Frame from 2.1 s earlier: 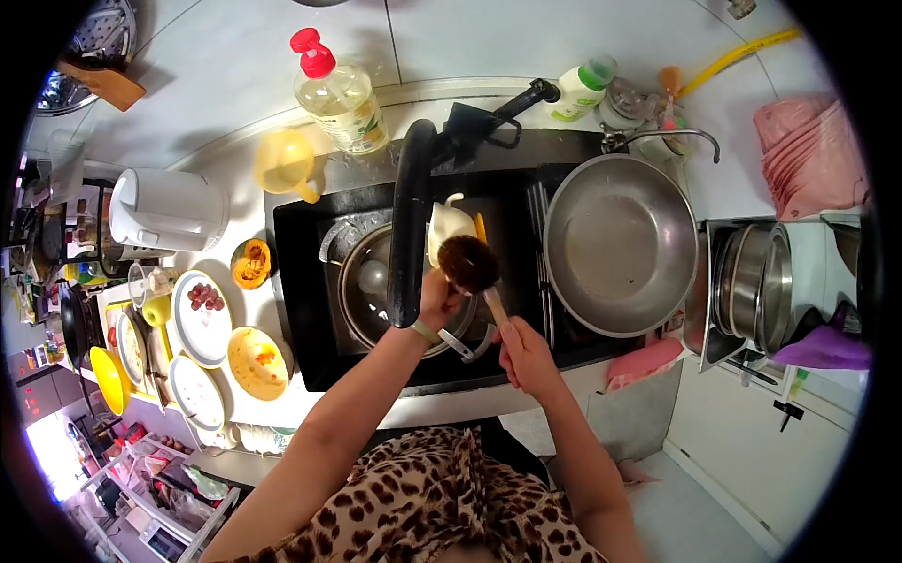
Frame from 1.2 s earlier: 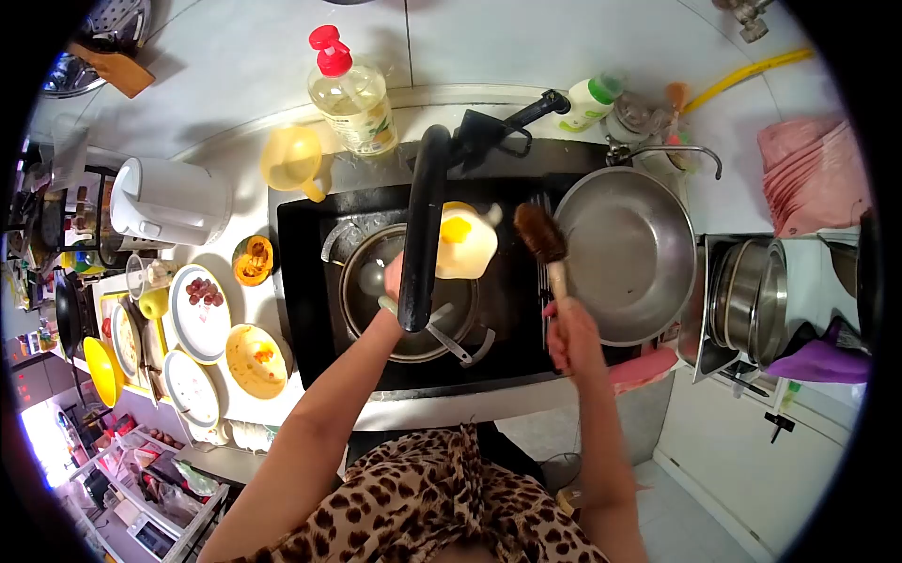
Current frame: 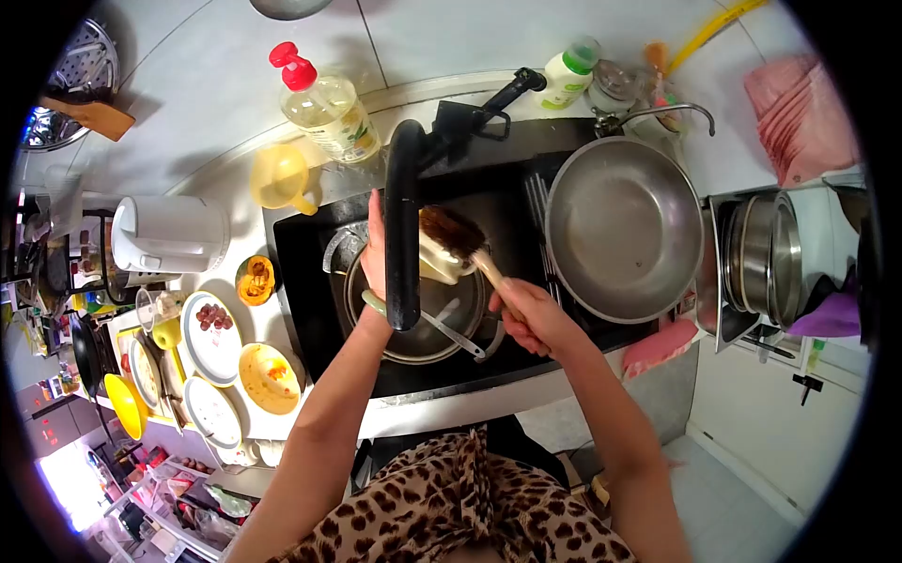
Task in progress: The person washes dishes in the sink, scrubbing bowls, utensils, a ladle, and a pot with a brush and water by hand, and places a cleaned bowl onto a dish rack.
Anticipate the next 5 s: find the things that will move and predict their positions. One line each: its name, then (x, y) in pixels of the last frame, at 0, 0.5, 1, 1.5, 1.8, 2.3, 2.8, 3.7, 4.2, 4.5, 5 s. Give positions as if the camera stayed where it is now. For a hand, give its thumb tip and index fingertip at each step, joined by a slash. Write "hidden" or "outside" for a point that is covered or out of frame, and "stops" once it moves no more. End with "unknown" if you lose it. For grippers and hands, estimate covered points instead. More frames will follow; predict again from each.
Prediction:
cream two-handled bowl with yellow base: (437, 253) (441, 246) (418, 252) (451, 283) (425, 306) (411, 290) (391, 283) (405, 291) (412, 291) (411, 285) (405, 292)
wooden-handled dish brush: (472, 252) (504, 266) (461, 297) (462, 334) stops
left hand: (404, 239)/(379, 200) (412, 249)/(410, 233) (384, 256)/(386, 230) (415, 272)/(414, 259) (398, 293)/(395, 273) (381, 292)/(383, 264) (394, 298)/(403, 281) (380, 278)/(408, 258) (428, 303)/(427, 273) (420, 291)/(427, 279) (417, 301)/(426, 282)
right hand: (505, 280)/(497, 310) (537, 301)/(520, 329) (472, 314)/(478, 302) (475, 102)/(479, 125) (465, 91)/(476, 114) (423, 270)/(418, 244) (421, 293)/(420, 247) (424, 295)/(412, 251) (411, 278)/(410, 254) (394, 261)/(397, 244) (397, 288)/(387, 262)

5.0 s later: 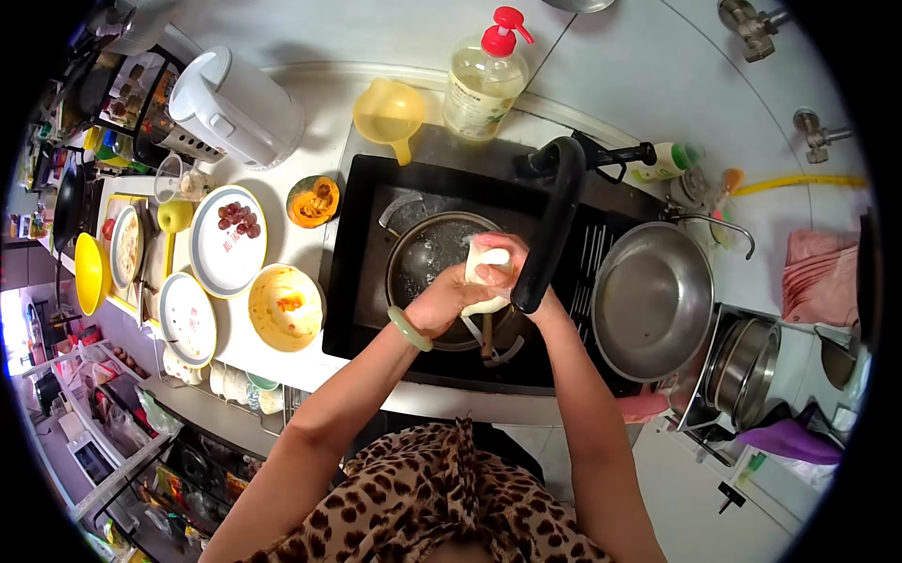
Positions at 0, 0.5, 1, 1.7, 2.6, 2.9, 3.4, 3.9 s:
cream two-handled bowl with yellow base: (486, 279) (491, 275) (492, 286) (477, 275) (474, 277) (479, 286) (466, 272) (449, 278)
left hand: (497, 292)/(508, 278) (496, 308)/(508, 296) (499, 296)/(510, 282) (473, 263)/(487, 255) (471, 282)/(480, 271) (483, 322)/(497, 305) (483, 309)/(487, 287) (429, 315)/(450, 291)
right hand: (480, 272)/(479, 245) (491, 240)/(492, 234) (485, 260)/(483, 240) (470, 248)/(466, 216) (496, 255)/(485, 243) (486, 250)/(482, 250) (491, 261)/(485, 251) (479, 283)/(481, 258)

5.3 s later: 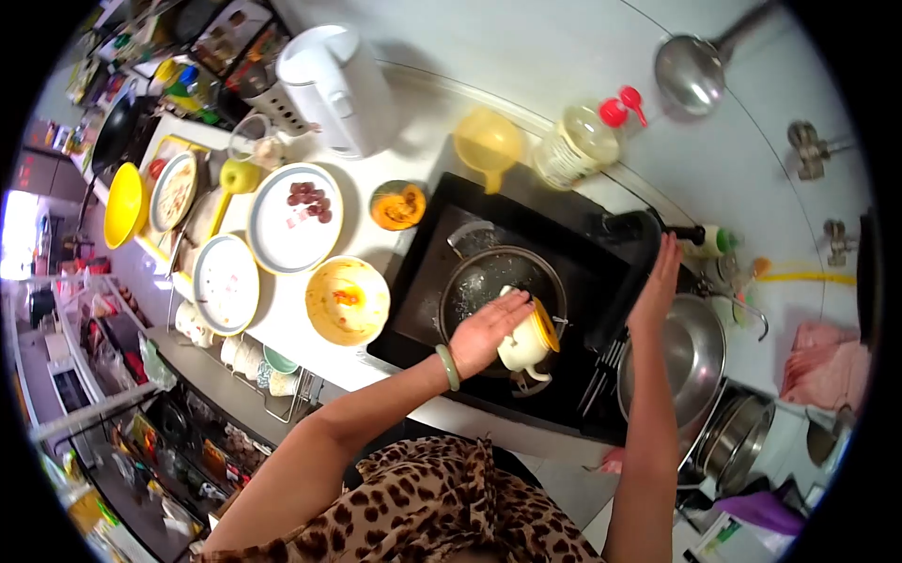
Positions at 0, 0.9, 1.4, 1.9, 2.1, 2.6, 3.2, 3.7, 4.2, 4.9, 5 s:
cream two-handled bowl with yellow base: (526, 338) (490, 442) (337, 557) outside outside outside hidden hidden hidden hidden hidden
wooden-handled dish brush: (525, 364) (525, 364) (525, 364) (525, 364) (525, 364) (525, 364) (525, 364) (525, 364) (525, 364) (511, 302) (527, 306)
steel ladle: hidden hidden hidden hidden hidden hidden hidden hidden (503, 368) (475, 339) (474, 328)
left hand: (510, 328)/(531, 304) (474, 431)/(478, 420) unknown

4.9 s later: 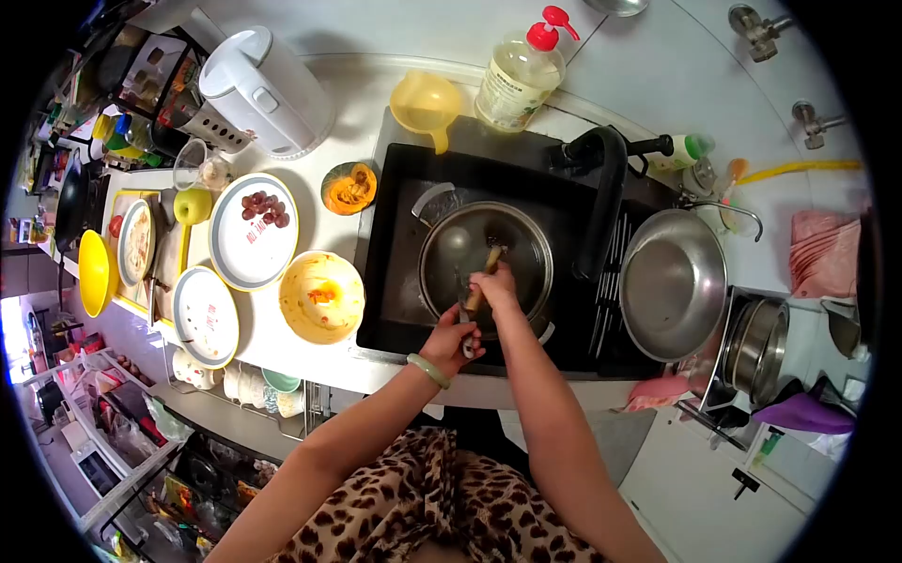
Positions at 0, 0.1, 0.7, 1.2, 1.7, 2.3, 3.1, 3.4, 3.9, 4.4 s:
wooden-handled dish brush: (492, 259) (508, 258) (488, 269) (500, 255) (498, 248) (517, 259) (526, 257) (477, 279) (494, 265) (510, 251)
steel ladle: (462, 304) (458, 293) (469, 275) (471, 272) (468, 272) (467, 277) (461, 273) (457, 287) (456, 279) (460, 279)
left hand: (474, 321)/(472, 307) (464, 323)/(460, 307) (464, 295)/(460, 294) (464, 300)/(465, 297) (464, 303)/(468, 293) (457, 304)/(458, 293) (451, 304)/(456, 296) (450, 300)/(456, 295) (448, 299)/(452, 295) (446, 303)/(446, 290)
right hand: (471, 267)/(483, 256) (499, 274)/(509, 265) (498, 294)/(498, 272) (504, 265)/(507, 249) (504, 262)/(506, 246) (524, 265)/(518, 248) (534, 269)/(533, 252) (489, 302)/(491, 284) (500, 283)/(506, 266) (517, 255)/(523, 248)

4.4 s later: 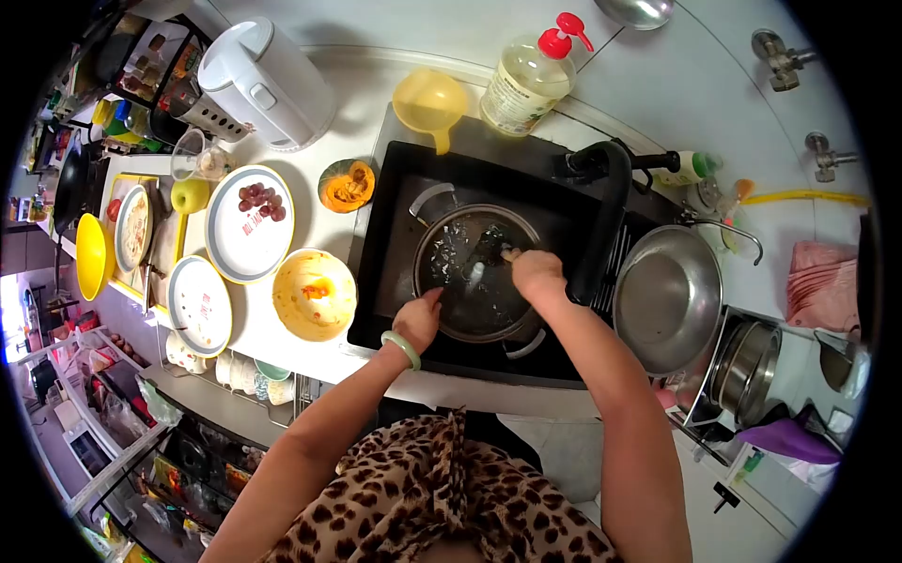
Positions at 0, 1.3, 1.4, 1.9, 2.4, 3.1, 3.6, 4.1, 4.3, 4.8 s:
wooden-handled dish brush: (506, 255) (501, 253) (484, 288) (470, 306) (465, 311) (497, 263) (464, 298) (462, 307) (501, 260) (499, 266)
steel ladle: (454, 281) (456, 283) (448, 289) (439, 293) (433, 298) (455, 292) (433, 295) (431, 302) (448, 294) (457, 286)
left hand: (438, 305)/(439, 291) (443, 302)/(452, 299) (442, 305)/(450, 302) (437, 303)/(445, 300) (436, 306)/(445, 305) (439, 306)/(447, 306) (430, 302)/(438, 297) (431, 314)/(437, 310) stops
right hand: (513, 261)/(519, 253) (508, 281)/(515, 259) (495, 318)/(501, 290) (482, 339)/(487, 311) (479, 345)/(482, 315) (503, 293)/(511, 271) (479, 329)/(481, 301) (483, 332)/(486, 304) (508, 284)/(514, 268) (502, 298)/(507, 280)

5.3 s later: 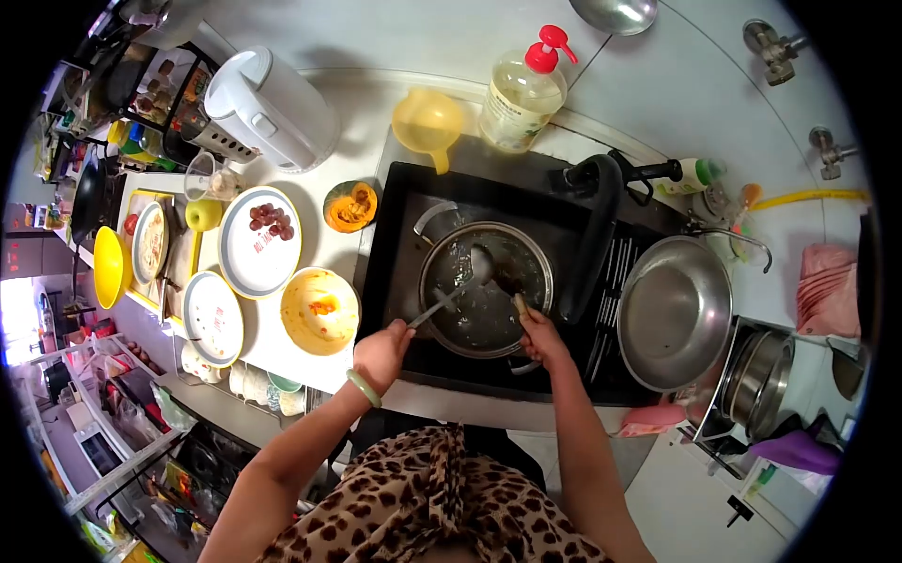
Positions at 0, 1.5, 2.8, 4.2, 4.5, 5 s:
wooden-handled dish brush: (516, 298) (515, 307) (506, 309) (516, 327) stops
steel ladle: (445, 300) (429, 316) (454, 313) (484, 314) (482, 309) (486, 316)
left hand: (411, 332)/(400, 338) (410, 357)/(408, 377) (409, 352)/(393, 357) (441, 355)/(422, 360) (444, 351)/(428, 358) (448, 348)/(434, 349)
right hand: (522, 316)/(521, 310) (521, 332)/(521, 319) (514, 330)/(519, 312) (587, 201)/(585, 215) (520, 246)/(501, 251) (510, 254)/(500, 256)

